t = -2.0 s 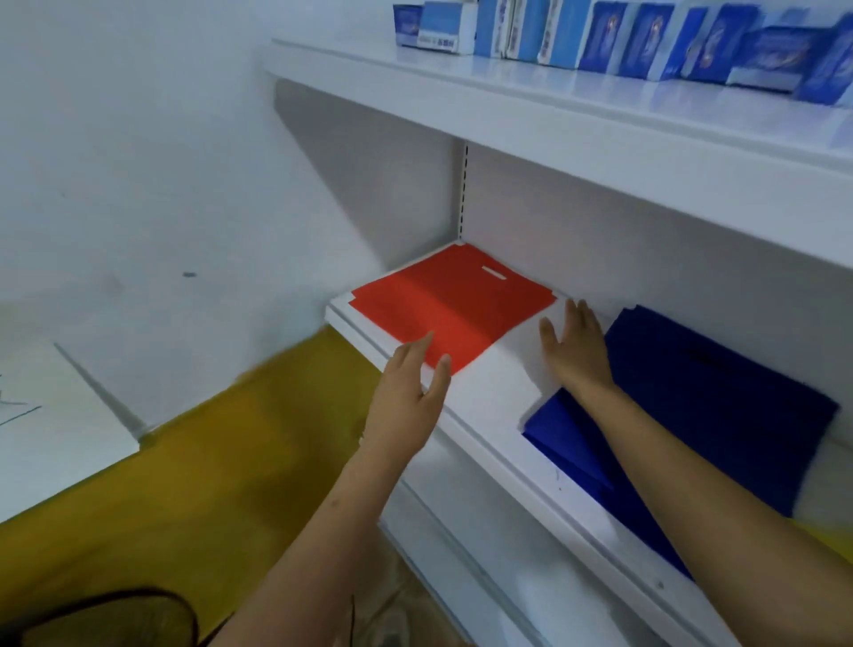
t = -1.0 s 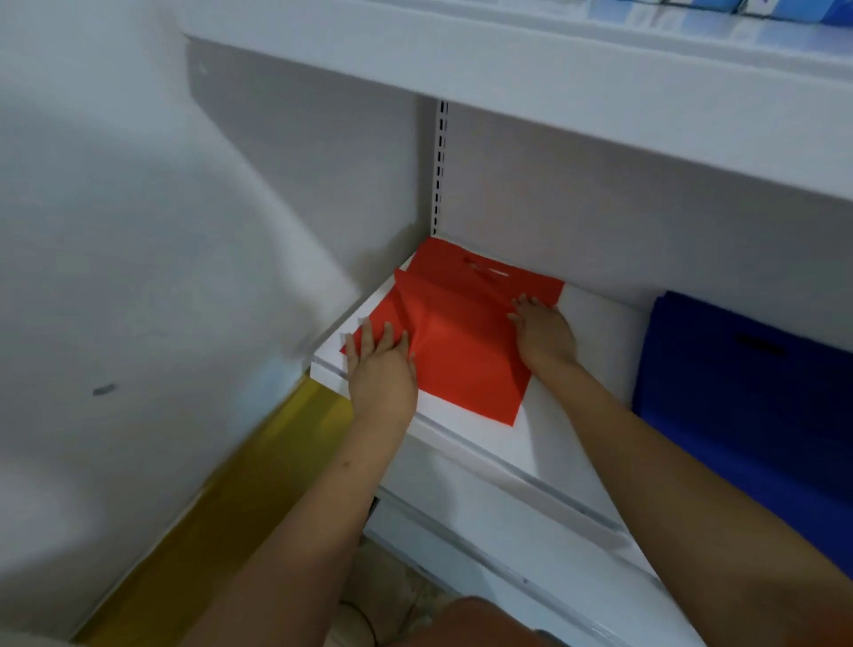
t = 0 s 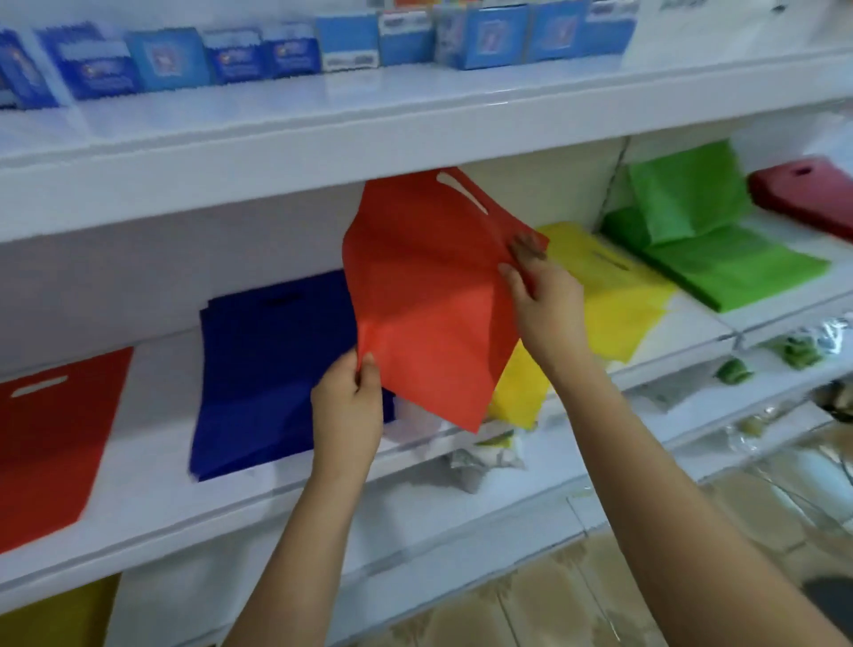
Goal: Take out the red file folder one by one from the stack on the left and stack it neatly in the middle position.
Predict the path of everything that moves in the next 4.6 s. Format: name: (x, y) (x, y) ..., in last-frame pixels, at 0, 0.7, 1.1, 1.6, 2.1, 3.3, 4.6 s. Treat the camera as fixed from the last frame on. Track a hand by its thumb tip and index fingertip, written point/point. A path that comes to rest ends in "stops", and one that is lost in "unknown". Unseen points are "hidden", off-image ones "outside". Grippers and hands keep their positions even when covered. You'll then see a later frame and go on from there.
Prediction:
red non-woven bag folder: (437, 293) outside outside outside outside outside hidden
left hand: (370, 356)/(371, 390) (813, 306)/(814, 333) outside (827, 196)/(802, 187) outside outside (749, 318)/(693, 311)
right hand: (503, 268)/(506, 246) outside outside outside outside/(844, 176) (846, 191)/(842, 175) (610, 264)/(584, 257)

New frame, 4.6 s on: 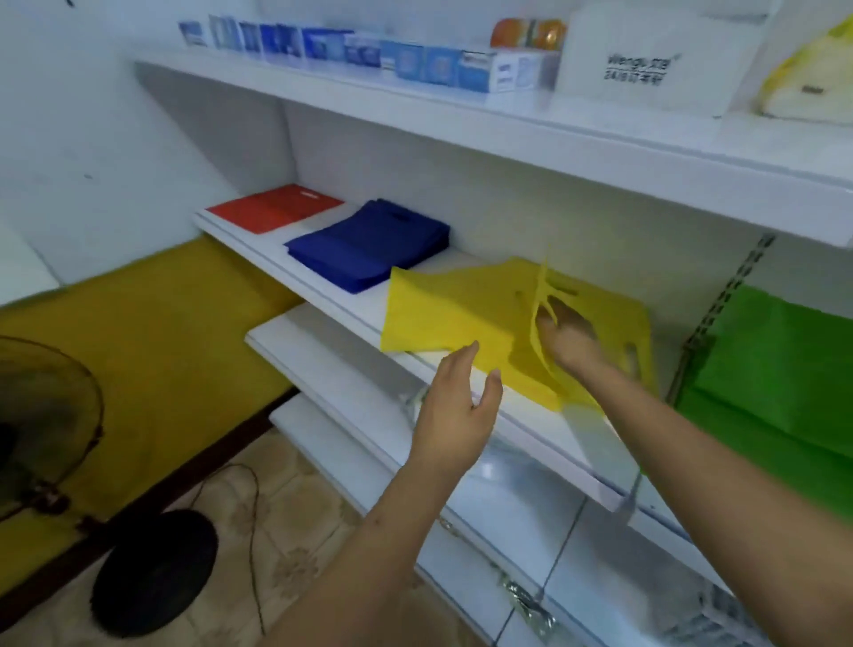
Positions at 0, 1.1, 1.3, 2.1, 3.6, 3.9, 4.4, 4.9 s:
red non-woven bag folder: (276, 207) (276, 207) (276, 207) (273, 211) (468, 398) (635, 578) outside outside
left hand: (494, 367)/(477, 336) (224, 218)/(221, 213) (210, 202)/(210, 198) (234, 208)/(237, 201) (418, 328)/(412, 329) (547, 435)/(549, 443) outside outside
right hand: (540, 311)/(548, 302) (270, 199)/(287, 191) (274, 200)/(295, 192) (302, 203)/(312, 199) (550, 493)/(610, 544) outside unknown

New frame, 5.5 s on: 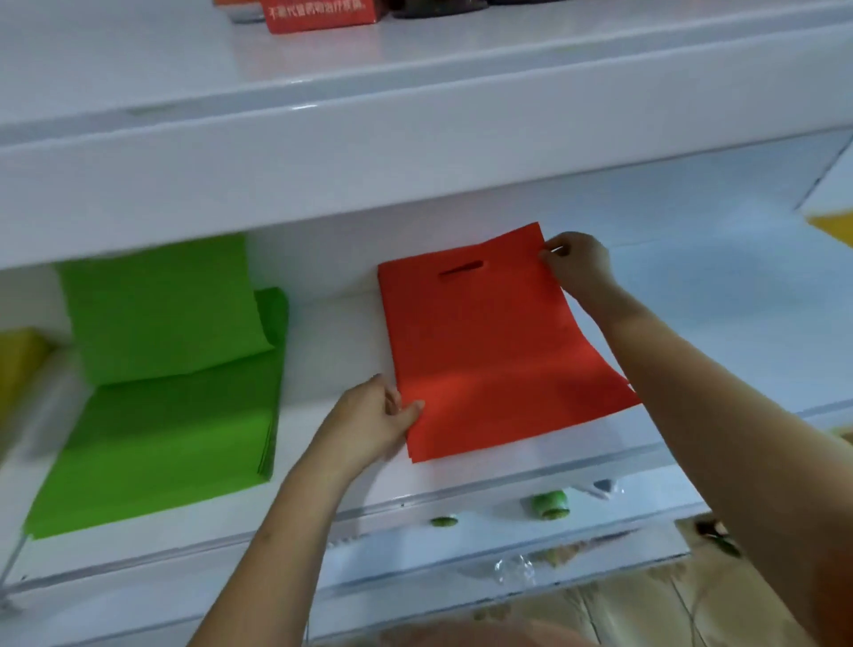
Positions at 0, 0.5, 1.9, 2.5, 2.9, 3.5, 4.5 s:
red non-woven bag folder: (493, 347) (487, 339) (493, 326) stops
green non-woven bag folder: (171, 340) (171, 340) (171, 340) (166, 339) (162, 405) (181, 400) (168, 409)
left hand: (422, 400)/(400, 409) (449, 393)/(409, 361) (252, 391)/(246, 363) (73, 455)/(87, 431) outside (118, 448)/(112, 402) (73, 428)/(40, 386)
right hand: (544, 252)/(543, 250) (526, 266)/(541, 248) (373, 296)/(383, 277) (202, 327)/(192, 325) (231, 423)/(192, 431) (164, 396)/(193, 349) (152, 379)/(179, 336)

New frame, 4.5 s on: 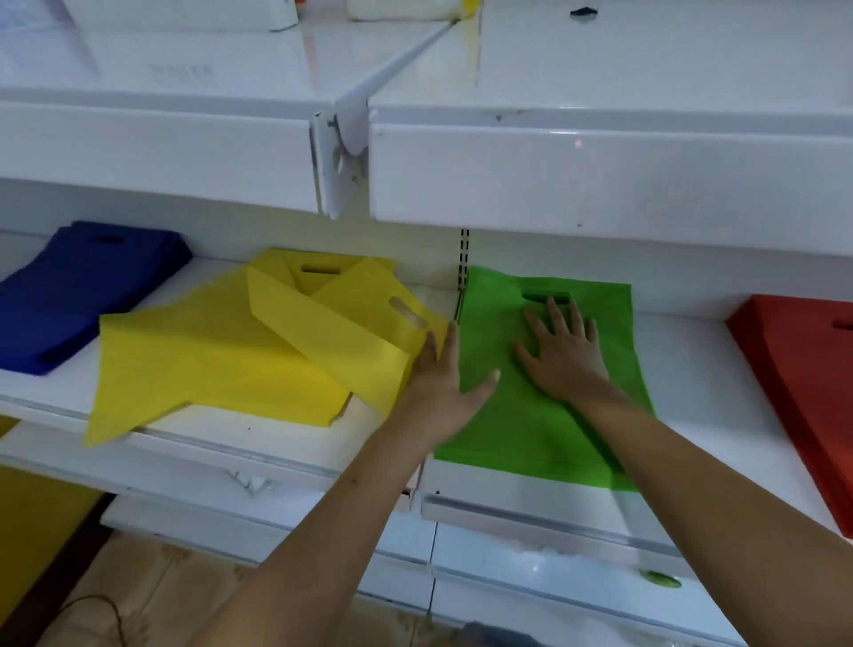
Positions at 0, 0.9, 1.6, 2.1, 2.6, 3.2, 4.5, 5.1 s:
green non-woven bag folder: (540, 378) (488, 323) stops
yellow non-woven bag folder: (307, 340) (266, 343) (205, 343) (207, 336) (268, 325) (298, 333) stops
left hand: (494, 371)/(450, 320) (216, 372)/(158, 368) (105, 381)/(89, 404) (112, 379)/(111, 393) (260, 394)/(278, 406) (221, 437)/(201, 338) (210, 412)/(202, 336) (177, 368)/(156, 339)
right hand: (511, 342)/(527, 307) (375, 328)/(389, 312) (284, 308)/(296, 305) (284, 281)/(297, 280) (311, 261)/(328, 232) (347, 302)/(385, 265) (326, 320)/(332, 324) (281, 307)/(302, 288)

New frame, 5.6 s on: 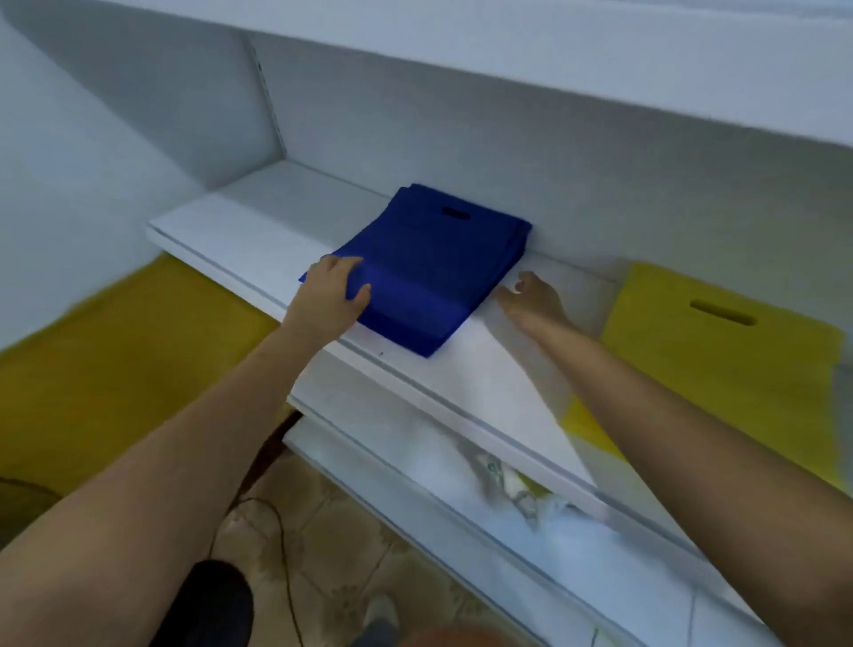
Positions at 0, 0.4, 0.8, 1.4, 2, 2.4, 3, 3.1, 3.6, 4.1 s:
stack of blue bag folders: (424, 267) (418, 269) (418, 270) (411, 262) (399, 258) (404, 257) (400, 255) (400, 256) (397, 259) (404, 262)
left hand: (366, 285)/(355, 259) (376, 237)/(356, 218) (394, 221)/(391, 210) (389, 233)/(387, 238) (345, 282)/(368, 242) (338, 296)/(362, 259) (336, 298)/(357, 254) (337, 299)/(356, 252) (335, 306)/(356, 257) (372, 266)/(375, 244)
right hand: (499, 286)/(519, 276) (474, 266)/(476, 282) (472, 259)/(473, 272) (430, 255)/(453, 256) (382, 308)/(458, 280) (393, 336)/(446, 302) (405, 341)/(427, 310) (402, 340)/(420, 309) (385, 332)/(418, 295) (407, 280)/(456, 293)

